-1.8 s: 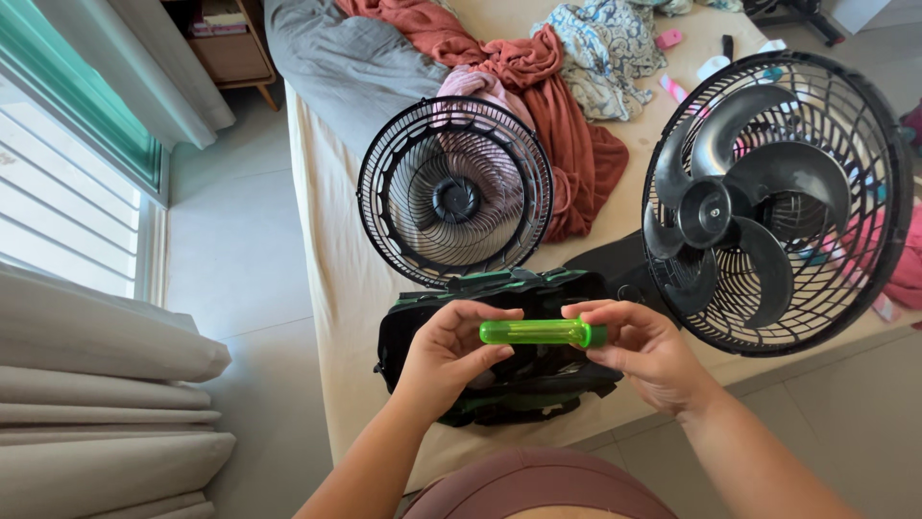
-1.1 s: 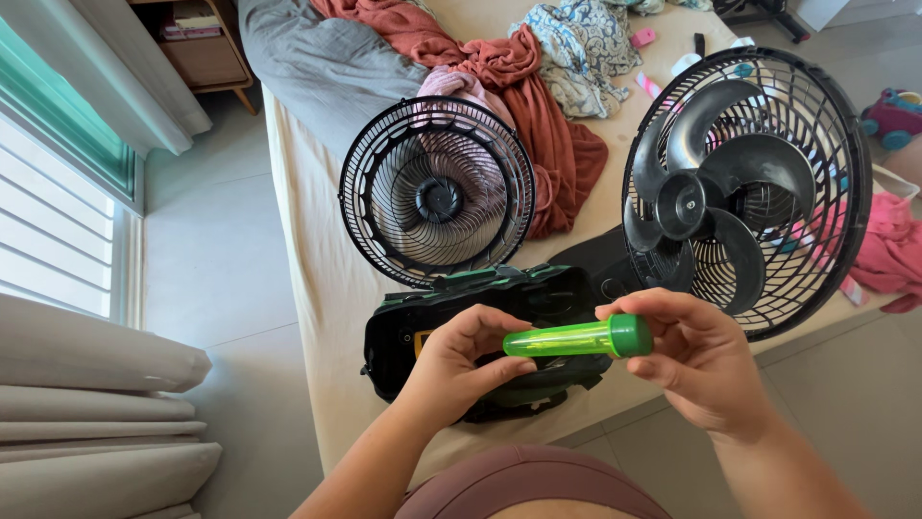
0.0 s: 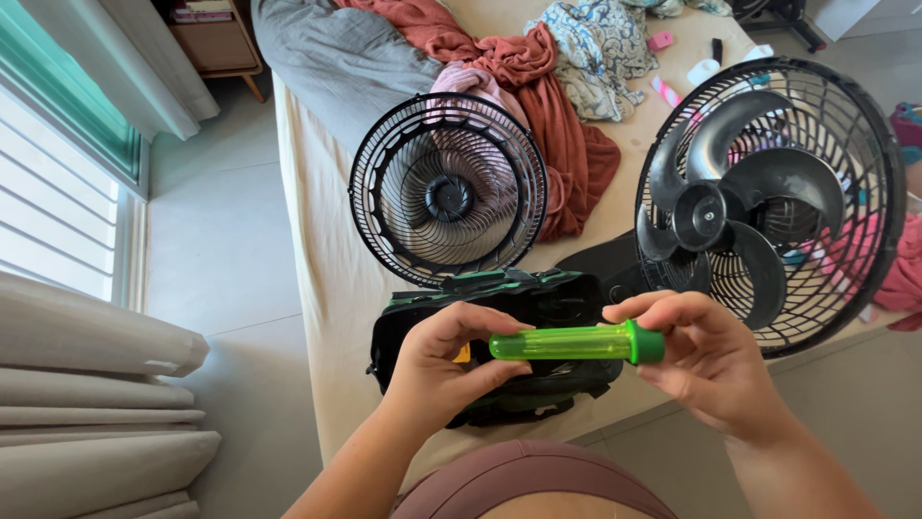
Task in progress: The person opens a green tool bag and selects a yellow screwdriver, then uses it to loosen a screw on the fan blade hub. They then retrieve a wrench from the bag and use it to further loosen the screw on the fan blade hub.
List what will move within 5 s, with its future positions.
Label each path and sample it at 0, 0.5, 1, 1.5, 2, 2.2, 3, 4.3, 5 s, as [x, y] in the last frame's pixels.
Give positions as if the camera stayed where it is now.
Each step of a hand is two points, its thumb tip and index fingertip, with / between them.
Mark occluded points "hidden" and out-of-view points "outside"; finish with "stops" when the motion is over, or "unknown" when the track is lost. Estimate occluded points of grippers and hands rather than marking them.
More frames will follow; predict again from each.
translucent green tube: [568, 343] [546, 330] [533, 319] [545, 344] [598, 340] [635, 351] [653, 356] [596, 281] [597, 300]
dark green screw cap: [648, 345] [616, 318] [609, 307] [584, 326] [683, 253] [683, 279] [670, 308] [587, 246] [596, 258]
left hand: [523, 370]/[513, 331] [508, 365]/[495, 320] [497, 350]/[490, 311] [539, 356]/[544, 340] [625, 370]/[599, 329] [649, 372]/[648, 333] [658, 371]/[674, 329] [593, 300]/[596, 259] [625, 309]/[610, 271]
right hand: [648, 371]/[648, 326] [605, 340]/[620, 314] [597, 330]/[613, 316] [611, 360]/[604, 353] [683, 288]/[707, 256] [686, 311]/[711, 271] [684, 342]/[713, 313] [660, 261]/[633, 225] [650, 278]/[653, 236]

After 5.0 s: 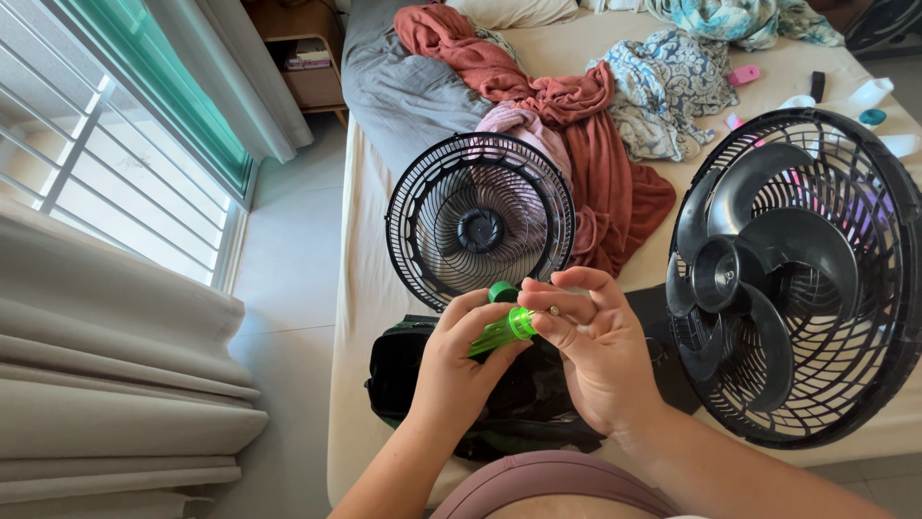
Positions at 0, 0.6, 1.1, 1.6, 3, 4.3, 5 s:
translucent green tube: [498, 333] [510, 340] [510, 342] [511, 347] [526, 308] [520, 309] [503, 290]
dark green screw cap: [503, 294] [512, 299] [516, 302] [521, 306] [546, 274] [540, 279] [541, 270]
thin metal screwdriver bit: [548, 313] [549, 317] [552, 335] [553, 348] [642, 281] [573, 283] hidden
left hand: [525, 345]/[514, 308] [527, 358]/[518, 314] [531, 361]/[523, 317] [532, 367]/[531, 322] [540, 335]/[545, 295] [533, 341]/[535, 301] [495, 257]/[543, 265]
right hand: [550, 319]/[560, 281] [569, 318]/[588, 299] [579, 331]/[568, 312] [564, 362]/[565, 334] [717, 266]/[706, 252] [601, 285]/[598, 267] [547, 242]/[540, 222]

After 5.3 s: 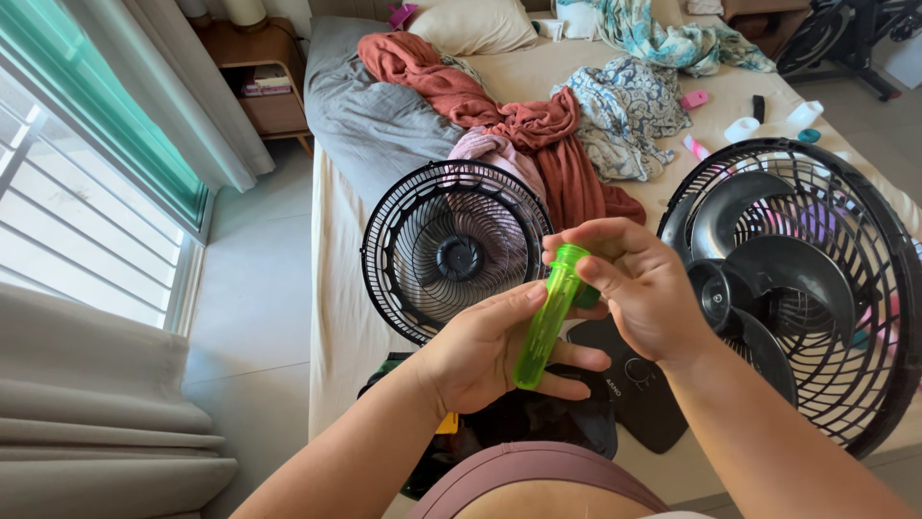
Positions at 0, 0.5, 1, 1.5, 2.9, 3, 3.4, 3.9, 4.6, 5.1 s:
translucent green tube: [549, 317] [574, 305] [567, 299] [555, 325] [548, 352] [543, 370] [524, 416] [534, 391] hidden hidden
dark green screw cap: [586, 296] [571, 267] [517, 265] [512, 316] [530, 338] [533, 355] [539, 367] [545, 379] [549, 415] [552, 438]
left hand: [534, 285]/[587, 288] [544, 321]/[581, 281] [520, 289]/[513, 257] [529, 342]/[507, 303] [513, 374]/[504, 350] [501, 423]/[486, 397] [473, 464]/[477, 447] [471, 476]/[481, 447] [474, 478]/[479, 459] [485, 463]/[485, 450]
right hand: [588, 264]/[578, 240] [622, 281]/[601, 228] [559, 318]/[562, 272] [537, 341]/[537, 312] [540, 353]/[527, 328] [538, 368]/[527, 342] [536, 428]/[529, 423] [539, 379]/[539, 378] [548, 421]/[532, 418] [547, 431]/[530, 439]

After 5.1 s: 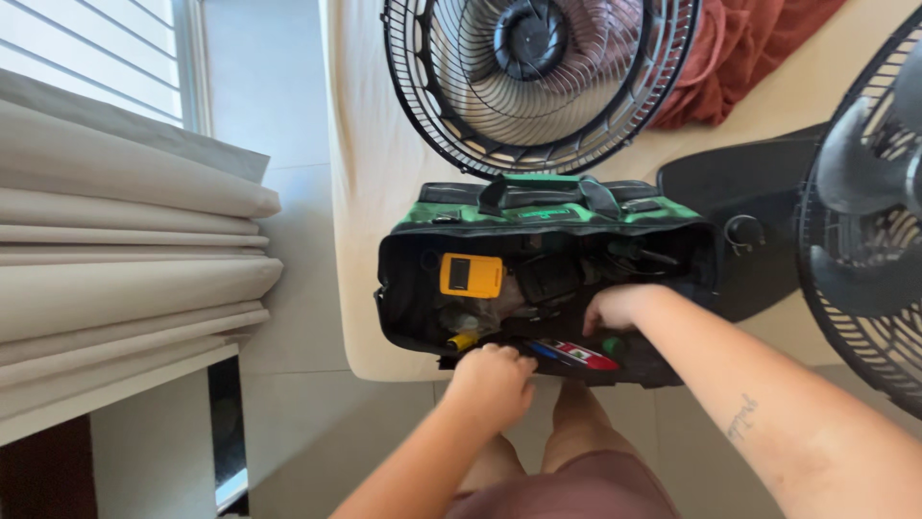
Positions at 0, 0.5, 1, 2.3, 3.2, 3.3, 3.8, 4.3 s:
red and black wrench in clear plastic sleeve: hidden hidden hidden [461, 333] [483, 358] [481, 372] [461, 328] [568, 353]
left hand: [521, 383]/[524, 362] [478, 343]/[460, 337] [467, 283]/[462, 264] [456, 359]/[441, 330] [304, 238]/[352, 252] [328, 273]/[380, 252] [425, 289]/[434, 233] [476, 307]/[555, 308]
right hand: [604, 330]/[580, 332] [582, 321]/[577, 298] [560, 319]/[558, 305] [513, 350]/[499, 279] [571, 386]/[515, 405] [591, 415]/[522, 412] [704, 424]/[624, 363] [735, 416]/[734, 345]

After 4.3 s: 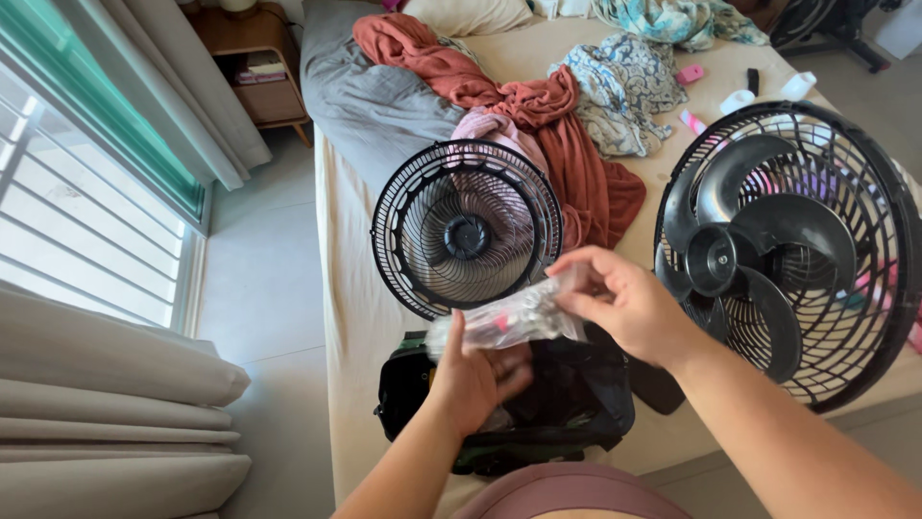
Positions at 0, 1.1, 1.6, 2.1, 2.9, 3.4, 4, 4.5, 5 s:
green and black tool bag: [504, 399] [505, 398] [531, 441] outside outside [875, 315] outside stops
red and black wrench in clear plastic sleeve: [509, 320] [378, 383] [395, 389] [597, 328] [883, 243] [836, 201] outside outside outside
left hand: [464, 318]/[503, 322] [398, 392]/[380, 385] [413, 415]/[401, 397] [620, 429]/[599, 419] [896, 251]/[870, 244] [843, 212]/[828, 207] outside outside outside
right hand: [562, 304]/[553, 279] [614, 380]/[628, 360] [694, 467]/[702, 451] outside outside outside outside outside [914, 427]/[864, 414]

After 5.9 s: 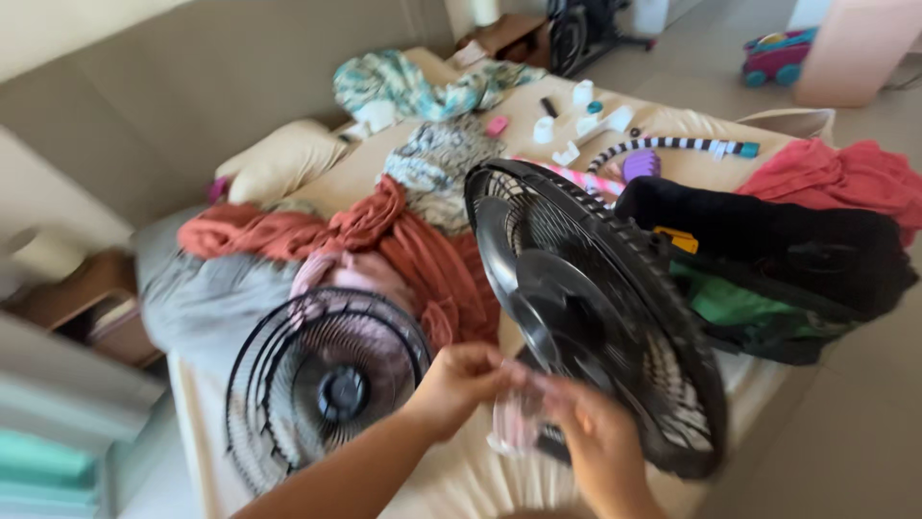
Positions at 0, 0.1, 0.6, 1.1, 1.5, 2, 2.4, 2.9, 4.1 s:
red and black wrench in clear plastic sleeve: [519, 412] [524, 403] [479, 396] [465, 429] [465, 440] [473, 441] [474, 435] [506, 449] [503, 425]
left hand: [514, 373]/[519, 373] [510, 369]/[515, 369] [482, 384]/[478, 381] [480, 406]/[487, 409] [482, 423]/[485, 425] [492, 408]/[496, 407] [497, 406]/[513, 392] [479, 464]/[498, 461] [459, 428]/[475, 422]
right hand: [550, 405]/[538, 384] [541, 397]/[533, 379] [497, 391]/[498, 379] [482, 418]/[484, 413] [479, 438]/[471, 431] [479, 451]/[479, 445] [481, 436]/[485, 435] [556, 429]/[558, 429] [559, 469]/[547, 456]

